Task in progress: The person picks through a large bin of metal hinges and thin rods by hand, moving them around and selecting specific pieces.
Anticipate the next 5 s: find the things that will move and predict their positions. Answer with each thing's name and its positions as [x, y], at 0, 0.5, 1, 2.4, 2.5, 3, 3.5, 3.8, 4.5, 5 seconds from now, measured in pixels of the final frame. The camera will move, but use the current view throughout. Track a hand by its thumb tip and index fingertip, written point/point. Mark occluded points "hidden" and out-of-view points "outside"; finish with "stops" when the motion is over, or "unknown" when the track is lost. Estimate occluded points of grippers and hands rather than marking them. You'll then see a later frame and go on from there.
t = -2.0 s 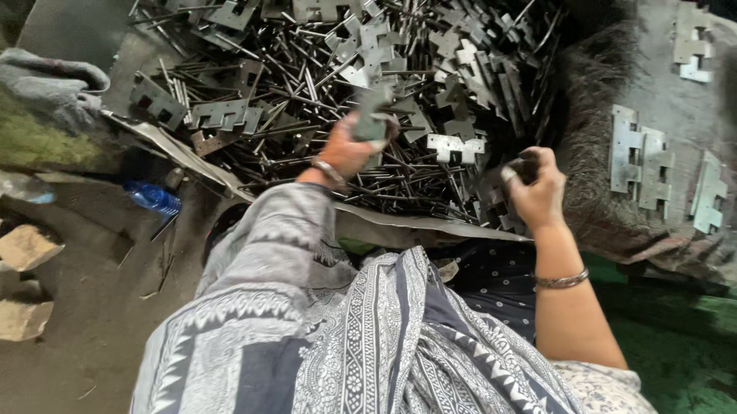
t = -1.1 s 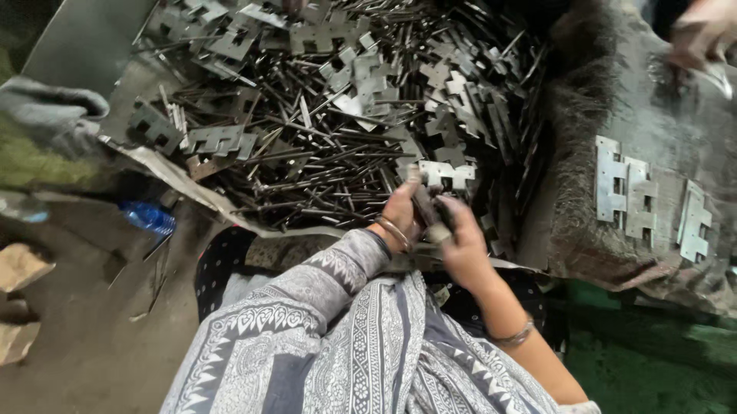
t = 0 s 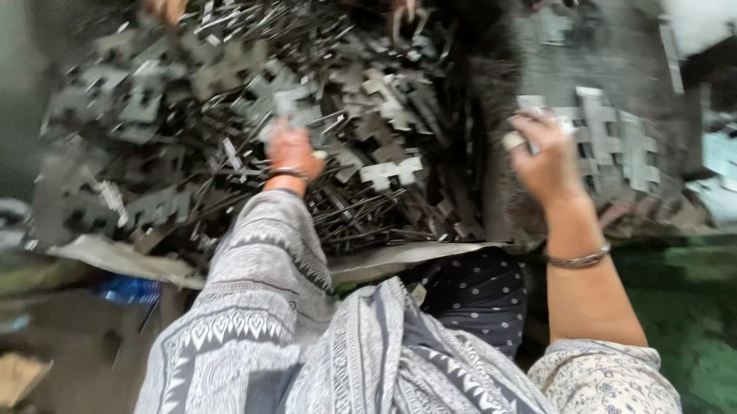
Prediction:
notched steel hinge leaf: hidden [330, 152] [342, 175] [278, 183] [277, 179] [295, 197] [358, 180] [538, 163] [528, 148] [528, 148]
notched steel hinge leaf: [380, 138] [380, 138] [406, 182] [436, 197] [431, 201] [408, 198] [368, 185] [542, 167] [535, 150] [535, 150]
notched steel hinge leaf: hidden hidden [315, 161] [315, 161] [315, 161] [315, 161] [330, 160] [337, 159] [315, 161] [262, 185]
notched steel hinge leaf: [391, 173] [391, 173] [391, 173] [391, 173] [391, 173] [391, 173] [391, 173] [391, 173] [380, 189] [418, 197]
left hand: [322, 157]/[303, 133] [351, 192]/[338, 163] [344, 186]/[348, 170] [290, 179]/[293, 171] [290, 178]/[291, 171] [300, 182]/[298, 170] [359, 199]/[353, 181] [337, 184]/[337, 169] [306, 146]/[306, 133] [249, 157]/[260, 148]
right hand: [514, 141]/[514, 122] [375, 155]/[388, 121] [425, 183]/[419, 167] [452, 202]/[437, 186] [457, 217]/[437, 191] [412, 202]/[412, 173] [383, 211]/[378, 180] [538, 164]/[551, 132] [399, 208]/[378, 178] [429, 198]/[428, 183]

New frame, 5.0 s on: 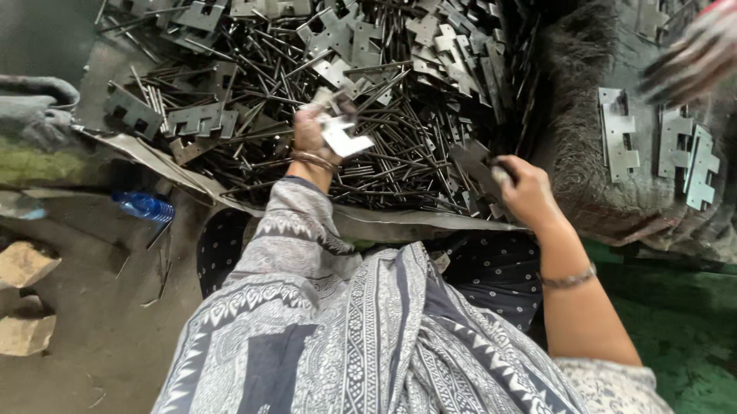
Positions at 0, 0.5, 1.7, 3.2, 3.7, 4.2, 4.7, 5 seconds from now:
notched steel hinge leaf: [340, 124] [358, 137] [376, 151] [374, 163] [440, 133] [686, 131] [648, 130] [648, 130]
notched steel hinge leaf: [481, 170] [470, 188] [490, 184] [393, 163] [450, 134] [693, 133] [656, 132] [656, 132]
notched steel hinge leaf: [340, 75] [340, 75] [340, 75] [340, 75] [340, 75] [330, 65] [388, 108] [366, 86]
left hand: [319, 97]/[333, 90] [338, 112]/[354, 99] [363, 135]/[387, 114] [366, 136]/[391, 143] [449, 150]/[443, 129] [347, 94]/[351, 80] [382, 104]/[385, 101] [352, 130]/[335, 85]
right hand: [493, 173]/[495, 157] [479, 205]/[483, 184] [498, 166]/[497, 158] [397, 176]/[396, 145] [458, 163]/[457, 131] [668, 140]/[691, 106] [473, 194]/[506, 142] [510, 182]/[520, 142]

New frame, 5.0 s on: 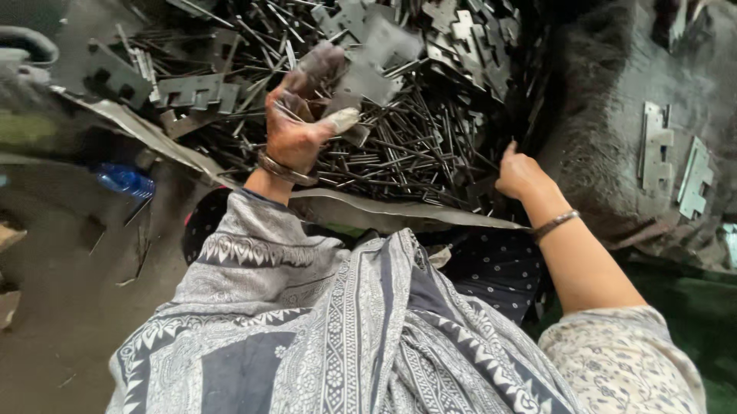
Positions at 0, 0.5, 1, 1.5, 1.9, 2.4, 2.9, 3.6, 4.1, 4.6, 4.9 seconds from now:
notched steel hinge leaf: [371, 67] [360, 95] [365, 113] [314, 119] [329, 130] [386, 150] [454, 141] [511, 149] [584, 124] [613, 104] [617, 115]
notched steel hinge leaf: hidden [470, 146] [417, 154] [432, 139] [493, 150] [428, 155] [463, 142] [519, 150] [591, 129] [618, 109] [624, 118]
notched steel hinge leaf: [190, 91] [190, 91] [190, 91] [190, 91] [190, 91] [190, 91] [190, 91] [199, 72] [223, 60] [388, 118] [311, 94]
left hand: [350, 114]/[335, 63] [362, 104]/[364, 91] [367, 114]/[365, 106] [320, 117]/[323, 122] [336, 127]/[345, 113] [394, 120]/[407, 125] [333, 77]/[300, 48] [222, 105]/[214, 70] [220, 66]/[225, 58] [373, 130]/[392, 114] [301, 65]/[313, 66]
right hand: [505, 180]/[519, 140] [482, 147]/[482, 113] [429, 148]/[447, 113] [426, 160]/[440, 121] [485, 162]/[495, 130] [435, 167]/[441, 163] [470, 170]/[462, 142] [524, 171]/[516, 153] [575, 158]/[586, 130] [583, 128]/[600, 114] [456, 152]/[460, 128]

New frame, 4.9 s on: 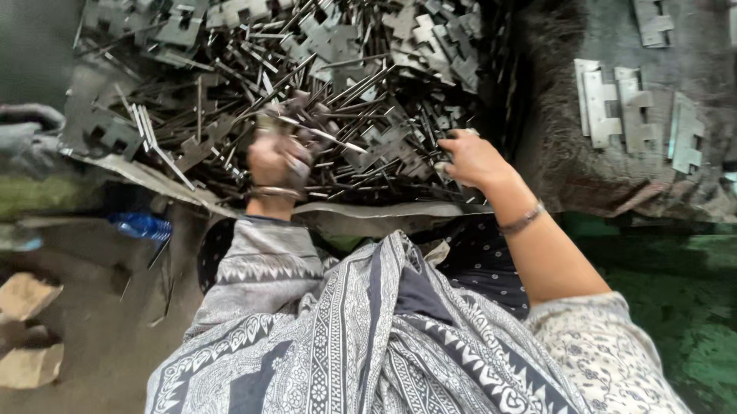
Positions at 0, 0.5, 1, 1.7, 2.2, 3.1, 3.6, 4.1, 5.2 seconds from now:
notched steel hinge leaf: [280, 138] [288, 130] [334, 142] [415, 123] [658, 83] [589, 113] [589, 113] [589, 113] hidden
notched steel hinge leaf: hidden [426, 143] [459, 155] [426, 122] [664, 87] [597, 115] [597, 115] [597, 115] hidden
notched steel hinge leaf: [382, 144] [382, 144] [382, 144] [401, 133] [413, 126] [264, 129] [324, 186] [322, 186] [288, 158]
left hand: [268, 111]/[281, 109] [306, 137]/[294, 136] [330, 142]/[334, 134] [412, 143]/[416, 134] [402, 155]/[411, 134] [296, 152]/[288, 110] [332, 188]/[336, 179] [332, 185]/[334, 181] [289, 139]/[301, 140]
right hand: [441, 163]/[441, 138] [425, 150]/[431, 141] [469, 157]/[464, 139] [434, 161]/[433, 128] [652, 101]/[670, 71] [499, 170]/[486, 149] [492, 166]/[476, 162] [495, 168]/[487, 169] [485, 148]/[491, 136]

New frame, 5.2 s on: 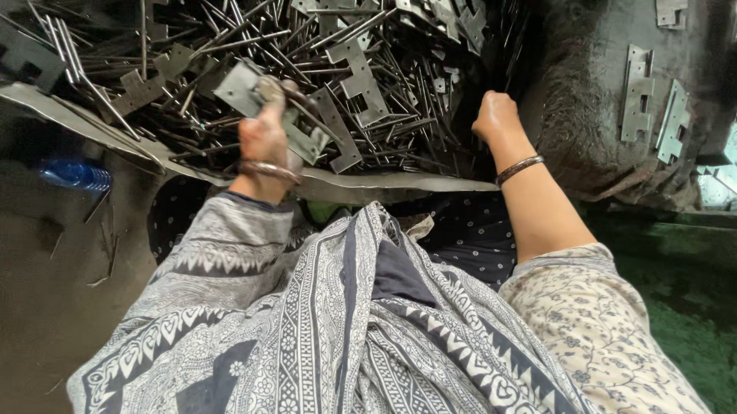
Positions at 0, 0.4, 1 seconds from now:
notched steel hinge leaf: [272, 112] [282, 123] [322, 144]
notched steel hinge leaf: hidden [462, 86] [422, 104]
left hand: [272, 90]/[285, 92] [288, 111]/[295, 97] [318, 126]/[336, 108]
right hand: [480, 119]/[487, 106] [494, 112]/[495, 77] [444, 132]/[440, 126]

